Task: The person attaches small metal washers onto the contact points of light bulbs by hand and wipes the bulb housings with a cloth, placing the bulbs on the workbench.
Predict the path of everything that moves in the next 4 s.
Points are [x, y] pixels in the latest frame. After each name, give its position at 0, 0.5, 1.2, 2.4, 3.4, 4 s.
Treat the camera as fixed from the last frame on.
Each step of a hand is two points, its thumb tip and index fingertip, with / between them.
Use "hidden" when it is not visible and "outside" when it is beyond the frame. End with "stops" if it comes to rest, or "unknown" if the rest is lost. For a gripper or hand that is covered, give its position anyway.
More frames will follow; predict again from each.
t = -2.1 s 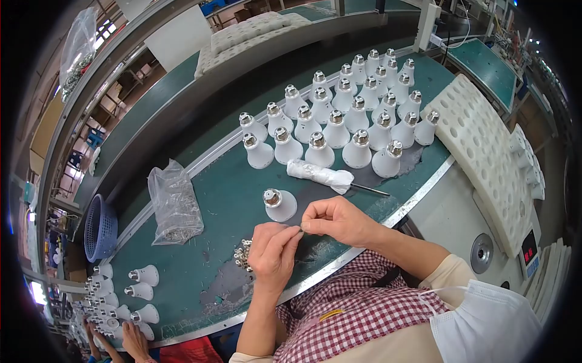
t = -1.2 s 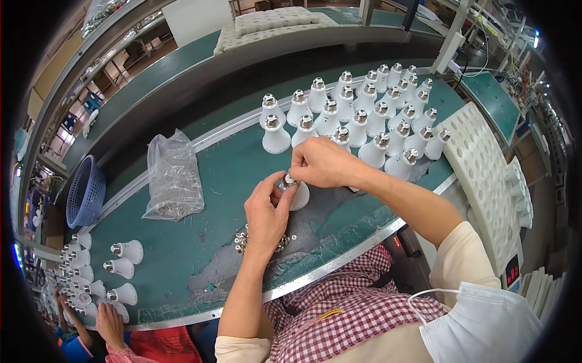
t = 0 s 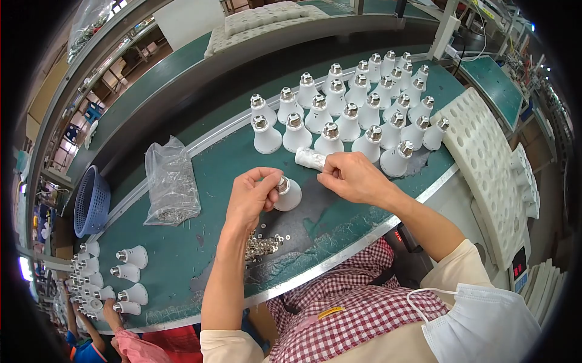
white cloth-wrapped tool: [326, 164] [326, 164] [326, 164] [327, 171] [321, 162] [338, 179]
white light bulb: [286, 192] [285, 192] [285, 192] [287, 191] [285, 192] [237, 133]
left hand: [276, 171]/[282, 175] [262, 224]/[259, 221] [266, 179]/[264, 174] [278, 176]/[281, 176] [287, 197]/[276, 178] [228, 149]/[213, 134]
right hand: [324, 178]/[333, 180] [352, 183]/[352, 166] [352, 184]/[357, 169] [349, 189]/[351, 173] [348, 186]/[337, 155] [358, 197]/[351, 173]

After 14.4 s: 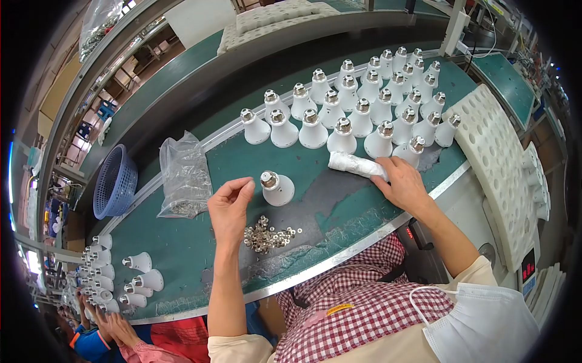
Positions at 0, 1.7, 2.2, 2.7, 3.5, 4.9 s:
white cloth-wrapped tool: [361, 167] [361, 167] [361, 167] [339, 167] [283, 167] [363, 182]
white light bulb: [276, 188] [274, 186] hidden hidden [280, 188] [394, 151]
left hand: [251, 185]/[250, 180] [254, 173]/[255, 168] unknown

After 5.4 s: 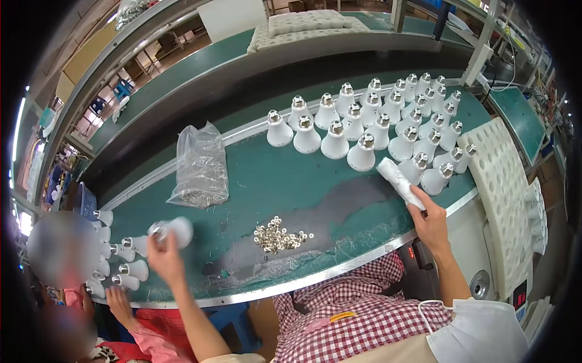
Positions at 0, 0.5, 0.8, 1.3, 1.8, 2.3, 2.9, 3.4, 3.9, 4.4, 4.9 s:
white cloth-wrapped tool: [402, 184] [361, 186] [364, 187] [363, 186] [363, 187] [364, 186] [336, 168] [341, 169] [326, 162] [329, 173] [324, 202]
white light bulb: [174, 232] [302, 188] [302, 188] [302, 188] [302, 188] [307, 187] stops
white light bulb: [138, 245] [138, 245] [138, 245] [138, 245] [138, 245] [138, 245] [138, 245] [138, 245] [138, 245] [138, 245] [161, 230]
left hand: [170, 232]/[161, 230] [282, 209]/[277, 202] [278, 223]/[276, 218] [280, 180]/[279, 176] [295, 176]/[295, 168] [299, 169]/[302, 170] [285, 166]/[292, 167] [299, 167]/[300, 174] [305, 190]/[297, 175] [252, 194]/[247, 177] [154, 219]/[144, 213]
right hand: [411, 205]/[413, 187] [373, 208]/[373, 188] [374, 210]/[376, 189] [375, 209]/[376, 188] [375, 209]/[376, 188] [376, 206]/[376, 185] [357, 190]/[351, 164] [361, 192]/[355, 165] [354, 196]/[347, 168] [352, 201]/[343, 172] [350, 221]/[339, 198]

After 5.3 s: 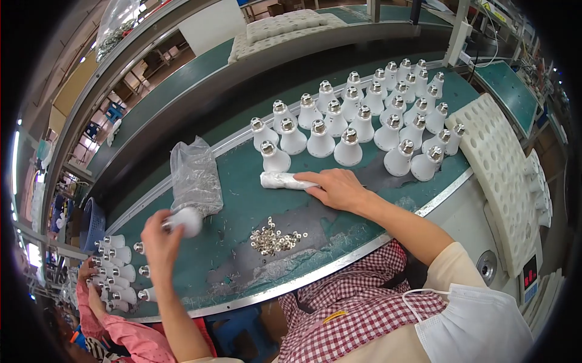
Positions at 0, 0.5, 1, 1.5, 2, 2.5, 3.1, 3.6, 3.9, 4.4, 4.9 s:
white cloth-wrapped tool: [292, 181] [359, 168] [356, 172] [355, 174] [356, 174] [340, 177] [337, 209] [346, 199] [385, 186] [376, 187] [353, 185]
white light bulb: [185, 222] [307, 199] [307, 199] [307, 199] [309, 199] [310, 199] [310, 194] [339, 162] stops
white light bulb: [144, 248] [144, 248] [144, 248] [144, 248] [144, 248] [144, 248] [144, 248] [151, 250] [207, 210] [297, 189] [297, 189]
left hand: [181, 228]/[171, 215] [296, 214]/[290, 196] [294, 214]/[291, 209] [299, 188]/[298, 182] [300, 182]/[301, 183] [304, 193]/[303, 184] [178, 208]/[170, 195] [145, 247]/[138, 240] [197, 218]/[189, 200] [279, 199]/[275, 186] [269, 220]/[265, 218]
right hand: [311, 191]/[301, 175] [374, 185]/[371, 165] [371, 190]/[369, 170] [371, 191]/[369, 170] [371, 192]/[369, 171] [364, 196]/[356, 169] [361, 224]/[350, 201] [362, 219]/[357, 199] [398, 210]/[397, 190] [394, 211]/[391, 190] [374, 208]/[370, 185]

